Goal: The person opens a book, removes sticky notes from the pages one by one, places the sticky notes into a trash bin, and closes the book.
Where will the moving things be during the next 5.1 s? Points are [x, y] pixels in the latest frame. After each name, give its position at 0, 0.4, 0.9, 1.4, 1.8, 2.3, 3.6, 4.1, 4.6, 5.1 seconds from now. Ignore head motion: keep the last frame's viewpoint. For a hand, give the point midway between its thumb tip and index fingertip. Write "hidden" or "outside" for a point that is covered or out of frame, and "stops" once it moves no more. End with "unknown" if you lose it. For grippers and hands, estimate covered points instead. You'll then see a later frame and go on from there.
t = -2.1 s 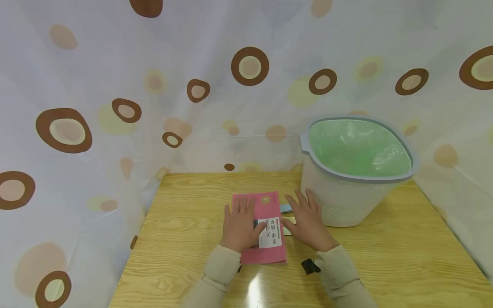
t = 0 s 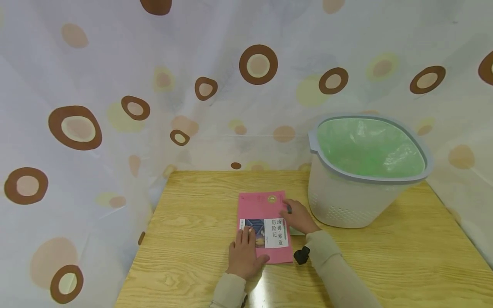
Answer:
pink paperback book: [264, 227] [264, 227] [264, 227] [264, 226] [262, 224] [261, 225] [243, 224] [241, 226] stops
left hand: [266, 238] [266, 238] [266, 238] [266, 238] [259, 228] [265, 218] [244, 233] [249, 234] stops
right hand: [286, 203] [288, 202] [288, 202] [287, 202] [279, 206] [270, 210] [267, 238] stops

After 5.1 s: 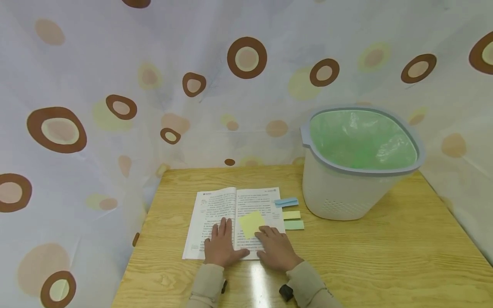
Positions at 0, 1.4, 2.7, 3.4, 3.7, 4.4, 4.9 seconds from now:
right hand: [262, 238] [262, 229] [258, 218] [259, 220] [258, 218] [259, 222] [260, 222]

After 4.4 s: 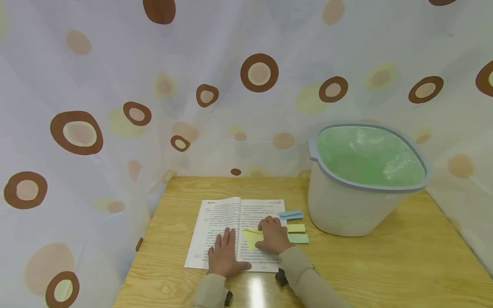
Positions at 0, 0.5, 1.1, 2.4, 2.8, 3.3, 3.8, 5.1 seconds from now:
square yellow sticky note: [254, 238] [254, 239] [254, 239] [351, 139] [375, 141] hidden hidden hidden
right hand: [263, 233] [264, 233] [269, 227] [374, 137] [396, 142] [387, 142] [394, 147] [308, 207]

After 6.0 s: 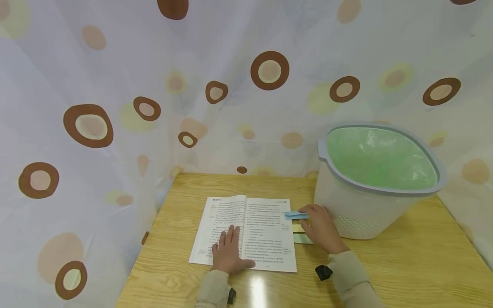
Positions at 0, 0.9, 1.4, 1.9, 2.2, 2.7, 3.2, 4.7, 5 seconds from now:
right hand: [303, 213] [292, 211] [294, 213] [293, 213] [293, 212] [294, 213] [294, 213] [295, 212] [295, 206]

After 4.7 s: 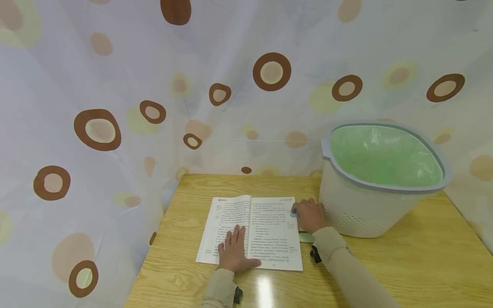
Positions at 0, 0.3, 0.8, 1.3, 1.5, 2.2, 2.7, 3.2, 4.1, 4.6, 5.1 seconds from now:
blue sticky note strip: [295, 213] [296, 209] [285, 193] [315, 169] [349, 154] [385, 153] [387, 154] hidden hidden hidden hidden
right hand: [299, 212] [299, 205] [289, 196] [319, 174] [349, 158] [384, 154] [387, 156] [385, 157] [348, 192] [316, 218] [306, 228]

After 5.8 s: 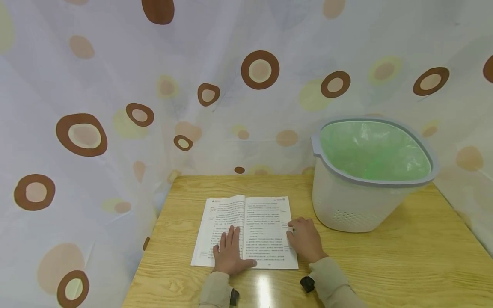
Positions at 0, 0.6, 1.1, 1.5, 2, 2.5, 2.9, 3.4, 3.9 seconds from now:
yellow sticky note strip: [292, 228] hidden hidden hidden hidden hidden [296, 213] stops
right hand: [293, 226] [294, 225] [294, 224] [295, 222] [295, 218] [294, 219] [294, 219] [284, 218] [268, 225]

